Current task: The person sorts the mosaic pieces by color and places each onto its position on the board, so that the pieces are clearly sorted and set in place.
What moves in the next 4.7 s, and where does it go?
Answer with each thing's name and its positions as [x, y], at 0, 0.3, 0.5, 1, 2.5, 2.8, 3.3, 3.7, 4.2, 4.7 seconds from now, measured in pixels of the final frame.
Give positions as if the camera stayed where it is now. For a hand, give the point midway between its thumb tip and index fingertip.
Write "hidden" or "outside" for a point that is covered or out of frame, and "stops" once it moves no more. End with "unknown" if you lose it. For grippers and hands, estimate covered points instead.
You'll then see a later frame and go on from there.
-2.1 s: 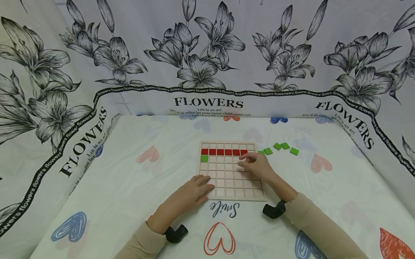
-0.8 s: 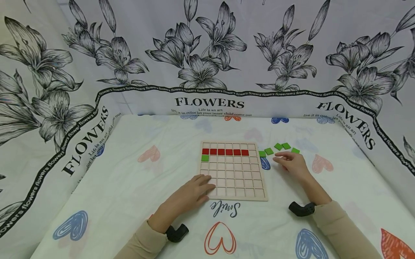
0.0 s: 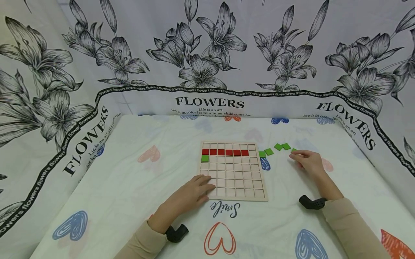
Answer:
green square mosaic tile: [294, 150] [294, 150] [295, 152] [295, 151] [289, 153] [285, 154] [278, 156] [272, 157] [266, 158] [260, 158]
right hand: [288, 155] [292, 153] [294, 152] [295, 153] [288, 154] [285, 155] [277, 157] [272, 158] [266, 159] [259, 160]

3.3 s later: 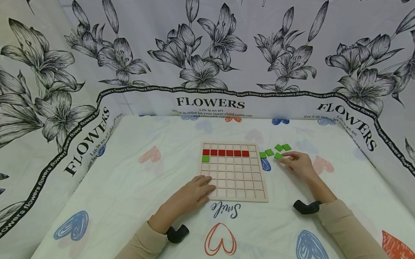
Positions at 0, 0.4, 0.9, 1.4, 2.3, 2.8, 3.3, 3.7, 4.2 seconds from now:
green square mosaic tile: [278, 156] [272, 157] [267, 158] [261, 159] [253, 160] [247, 160] [241, 160] [235, 159] [229, 160]
right hand: [278, 157] [272, 159] [267, 159] [260, 160] [253, 161] [246, 160] [239, 161] [233, 161] [226, 162]

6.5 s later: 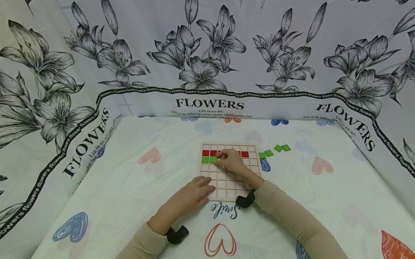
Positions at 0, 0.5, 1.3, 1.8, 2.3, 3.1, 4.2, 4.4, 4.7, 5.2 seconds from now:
right hand: [210, 160] [210, 160] [216, 161] [222, 161] [231, 161] [245, 159] [263, 155] [267, 154] [271, 152] [279, 150]

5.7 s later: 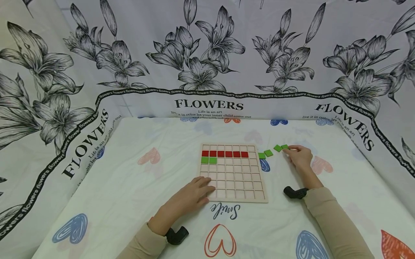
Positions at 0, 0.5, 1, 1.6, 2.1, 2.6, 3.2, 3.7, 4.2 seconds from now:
green square mosaic tile: [284, 147] [285, 147] [285, 147] [285, 147] [285, 147] [282, 147] [276, 150] [269, 151] [261, 153]
right hand: [283, 148] [284, 149] [284, 150] [285, 150] [285, 149] [281, 150] [275, 151] [268, 153] [260, 155]

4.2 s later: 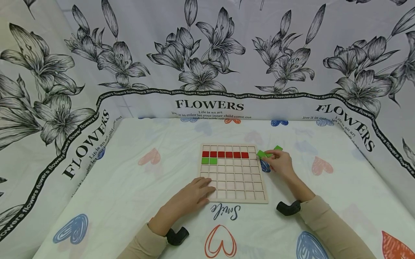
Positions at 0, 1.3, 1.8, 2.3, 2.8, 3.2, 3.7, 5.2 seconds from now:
green square mosaic tile: [261, 154] [244, 156] [239, 157] [235, 158] [230, 159] [227, 159] [223, 159] [221, 162]
right hand: [260, 156] [243, 159] [238, 160] [233, 160] [227, 160] [224, 161] [221, 160] [220, 161]

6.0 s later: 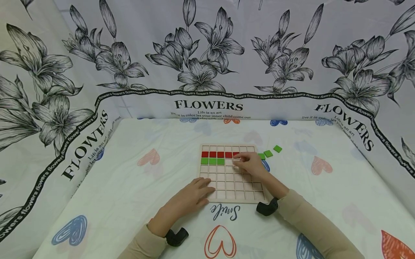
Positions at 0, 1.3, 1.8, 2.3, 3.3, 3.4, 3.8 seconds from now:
right hand: [229, 161] [247, 157] [252, 156] [257, 155] [266, 151] [267, 151] [270, 150]

